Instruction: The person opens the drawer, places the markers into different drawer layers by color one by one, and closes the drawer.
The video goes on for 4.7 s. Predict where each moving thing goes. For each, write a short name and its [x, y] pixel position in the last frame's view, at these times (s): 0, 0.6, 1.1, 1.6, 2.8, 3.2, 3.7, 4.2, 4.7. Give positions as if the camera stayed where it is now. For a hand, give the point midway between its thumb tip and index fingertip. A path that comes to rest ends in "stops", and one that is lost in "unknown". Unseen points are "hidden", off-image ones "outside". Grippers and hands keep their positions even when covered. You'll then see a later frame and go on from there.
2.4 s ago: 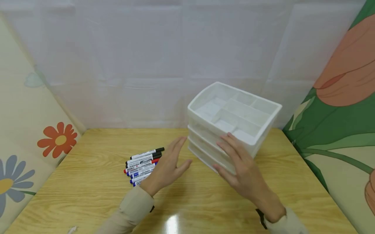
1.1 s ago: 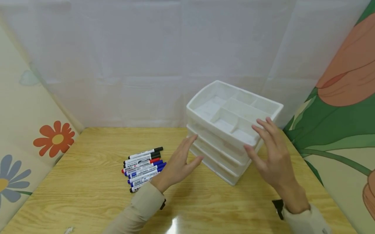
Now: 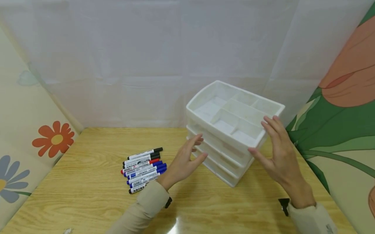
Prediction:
clear plastic drawer: [215, 139] [215, 139] [215, 139] [216, 139] [213, 141] [212, 142] [210, 144] [209, 147] [207, 149]
left hand: [208, 144] [212, 143] [211, 142] [213, 140] [210, 144] [207, 146] [204, 147] [202, 149] [199, 152]

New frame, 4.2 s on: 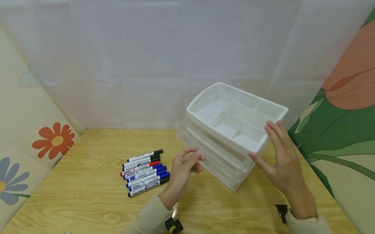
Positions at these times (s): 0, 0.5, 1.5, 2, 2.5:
left hand: [202, 153] [199, 155] [195, 158] [194, 159] unknown

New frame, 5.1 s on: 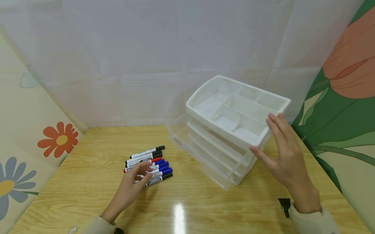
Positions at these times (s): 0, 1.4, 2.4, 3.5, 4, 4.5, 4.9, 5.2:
black-capped white marker: [153, 181] [152, 182] [152, 187] [156, 177] [157, 172] [160, 167] [162, 163] [166, 157]
left hand: [154, 171] [148, 188] [146, 191] [151, 182] [152, 176] [154, 172] [155, 167] [159, 161]

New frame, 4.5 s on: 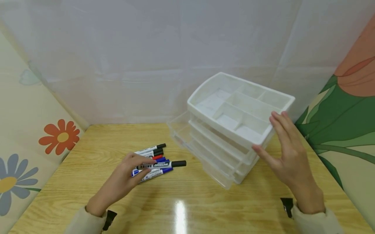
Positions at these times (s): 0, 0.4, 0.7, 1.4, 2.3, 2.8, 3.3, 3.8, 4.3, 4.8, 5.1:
black-capped white marker: [161, 165] [163, 161] [167, 156] [179, 149] [198, 143] [204, 144] [204, 148] [199, 152] stops
left hand: [155, 171] [156, 166] [160, 159] [171, 151] [188, 138] [193, 136] [199, 137] [195, 135] [193, 134] [183, 130] [178, 132]

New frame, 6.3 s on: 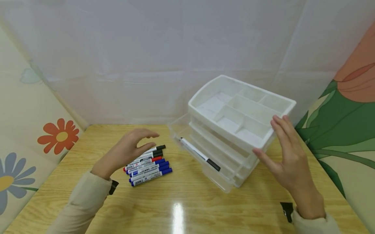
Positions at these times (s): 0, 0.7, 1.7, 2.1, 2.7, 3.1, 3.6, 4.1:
left hand: [159, 142] [150, 147] [142, 152] [139, 153] [136, 154] stops

